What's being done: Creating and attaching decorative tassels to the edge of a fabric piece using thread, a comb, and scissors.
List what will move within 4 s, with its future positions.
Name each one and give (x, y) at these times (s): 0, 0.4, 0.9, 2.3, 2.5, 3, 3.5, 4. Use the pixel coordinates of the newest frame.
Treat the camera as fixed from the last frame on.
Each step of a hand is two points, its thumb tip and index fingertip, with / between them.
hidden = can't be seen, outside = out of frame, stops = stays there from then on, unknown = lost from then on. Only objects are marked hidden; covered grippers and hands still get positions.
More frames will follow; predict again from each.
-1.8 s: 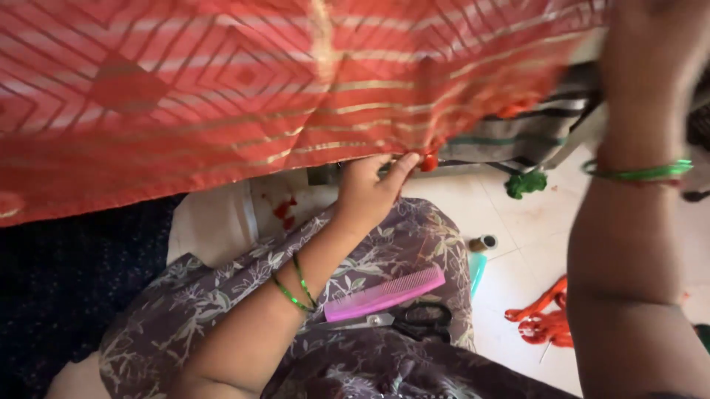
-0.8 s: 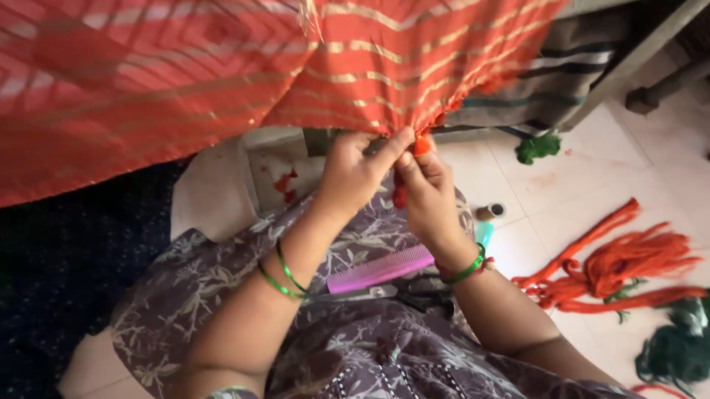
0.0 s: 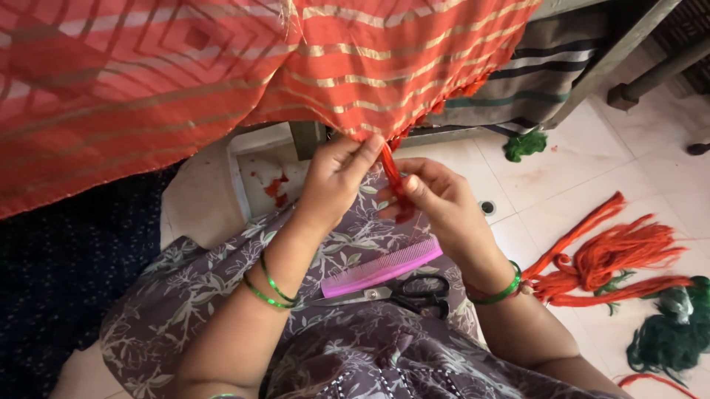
red-orange fabric with gold stripes: (272, 72) (282, 78) (276, 76) (288, 75) (278, 72) (286, 69) (288, 73) (298, 77)
short orange thread bundle: (397, 185) (419, 198) (414, 188) hidden (376, 179) (380, 180) (399, 174) (392, 172)
left hand: (377, 144)/(389, 145) (357, 157)/(360, 128) (393, 139)/(395, 144) (372, 161)/(370, 146) (376, 149)/(379, 149) (374, 154)/(365, 139) (389, 142)/(393, 145) (395, 143)/(401, 157)
right hand: (408, 177)/(389, 177) (414, 176)/(399, 191) (414, 183)/(404, 202) (392, 139)/(379, 145) (390, 156)/(377, 169) (394, 136)/(382, 144) (408, 161)/(404, 167) (335, 45)/(337, 32)

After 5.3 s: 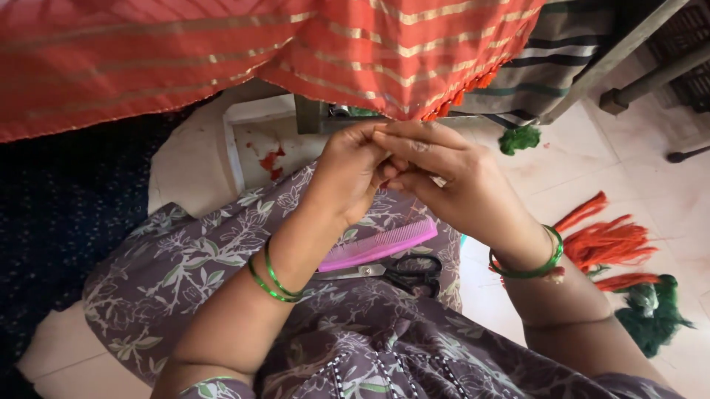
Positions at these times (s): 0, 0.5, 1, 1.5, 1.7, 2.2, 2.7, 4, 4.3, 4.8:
red-orange fabric with gold stripes: (283, 42) (279, 43) (279, 43) (277, 34) (280, 24) (286, 27) (282, 33) (289, 38) (295, 29) (280, 21)
short orange thread bundle: (393, 168) (400, 148) (384, 163) (361, 167) (377, 138) (368, 152) (359, 165) (331, 150) (360, 138) (373, 140)
thin gold thread strand: hidden (397, 175) (414, 154) hidden hidden hidden (389, 136) hidden hidden (425, 181)
left hand: (393, 137)/(403, 139) (394, 125)/(406, 128) (394, 127)/(404, 137) (385, 129)/(388, 131) (383, 128)/(389, 128) (376, 121)/(372, 112) (369, 138)/(372, 129) (359, 136)/(353, 131) (379, 136)/(375, 129) (388, 139)/(370, 135)
right hand: (395, 184)/(379, 141) (400, 185)/(414, 151) (436, 148)/(427, 142) (426, 125)/(418, 122) (398, 119)/(368, 109) (389, 95)/(378, 88) (406, 138)/(401, 132) (365, 113)/(348, 105) (382, 101)/(373, 88) (392, 116)/(390, 120)

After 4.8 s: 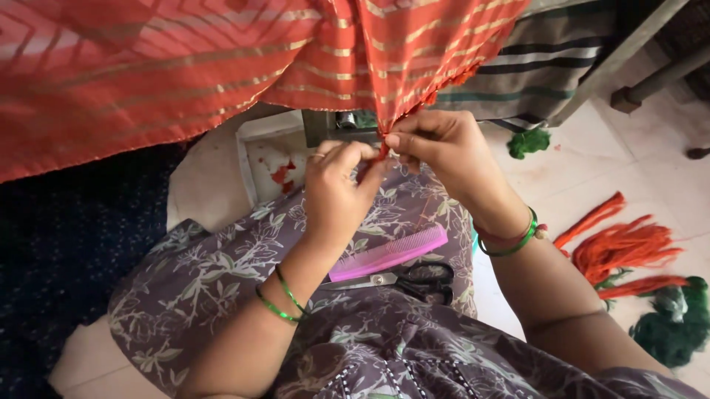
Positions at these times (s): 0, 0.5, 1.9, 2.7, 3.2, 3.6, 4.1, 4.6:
red-orange fabric with gold stripes: (283, 58) (277, 59) (270, 58) (273, 57) (268, 60) (273, 53) (286, 60) (286, 67)
short orange thread bundle: (375, 162) (375, 172) (373, 174) (376, 176) (379, 177) (376, 174) (393, 170) (392, 174)
left hand: (389, 160)/(372, 158) (377, 155)/(366, 149) (371, 158)/(363, 156) (389, 156)/(386, 151) (368, 154)/(366, 150) (382, 160)/(380, 162) (402, 181)/(400, 166) (377, 153)/(390, 127)
right hand: (392, 139)/(390, 142) (383, 144)/(384, 147) (384, 147)/(387, 142) (413, 154)/(397, 145) (387, 159)/(372, 137) (401, 159)/(395, 144) (403, 168)/(406, 160) (413, 160)/(414, 150)

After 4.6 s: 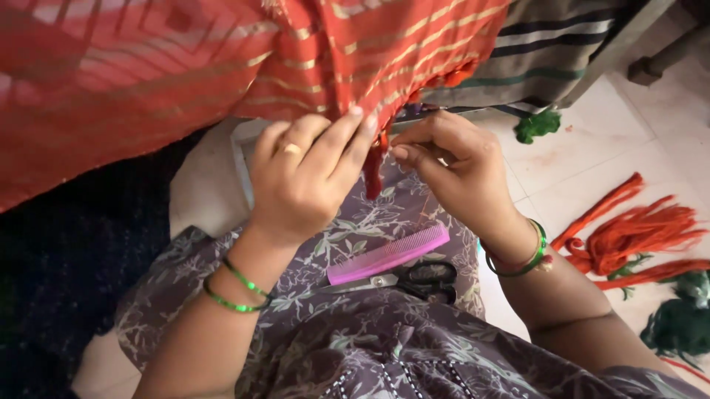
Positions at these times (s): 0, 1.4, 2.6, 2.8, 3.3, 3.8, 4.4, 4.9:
red-orange fabric with gold stripes: (255, 64) (250, 56) (257, 58) (257, 58) (241, 66) stops
short orange thread bundle: (374, 170) (361, 136) (378, 178) (378, 178) (362, 147) (363, 164) (355, 130) (349, 150)
black-handled scissors: (398, 279) (398, 279) (398, 279) (398, 279) (398, 279) (393, 281) (460, 217) (451, 191)
thin gold thread strand: (426, 199) (410, 199) (415, 197) (416, 198) (371, 154) (360, 135) (351, 129) hidden
left hand: (357, 149)/(368, 120) (369, 148)/(370, 141) (372, 154)/(366, 148) (357, 137)/(350, 141) (365, 163)/(364, 158) (355, 150)/(353, 153) (343, 141)/(339, 142) (335, 120)/(326, 107)
right hand: (398, 153)/(399, 143) (390, 128)/(383, 123) (405, 146)/(408, 139) (413, 142)/(423, 138) (387, 172)/(380, 165) (440, 307)/(426, 282) (489, 279)/(495, 263) (481, 242)/(498, 231)

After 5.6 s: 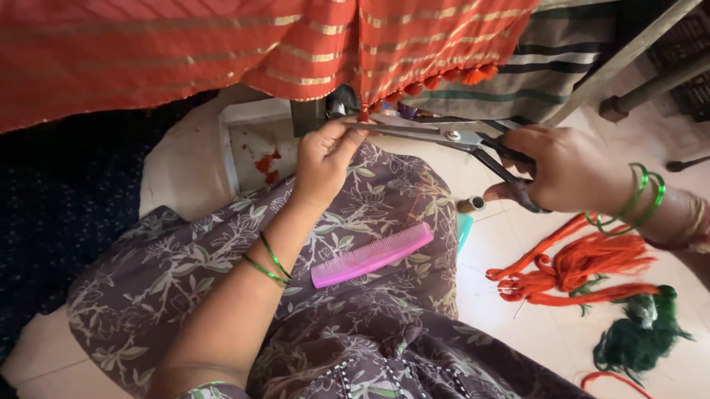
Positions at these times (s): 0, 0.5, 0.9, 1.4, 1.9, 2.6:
red-orange fabric with gold stripes: (266, 39) (266, 39) (266, 39) (266, 39) (266, 39) (251, 118)
short orange thread bundle: (362, 133) (370, 159) (346, 203) (315, 226) (278, 211) hidden
black-handled scissors: (466, 140) (450, 138) (457, 212) (397, 295) stops
left hand: (361, 129)/(370, 126) (365, 135)/(374, 137) (335, 183)/(345, 183) (278, 225)/(291, 225) (265, 180)/(274, 183) (251, 156)/(236, 133)
right hand: (491, 197)/(507, 151) (478, 198)/(504, 160) (483, 253)/(476, 222) (379, 214)/(370, 207) (347, 216)/(341, 198) (368, 152)/(373, 146)

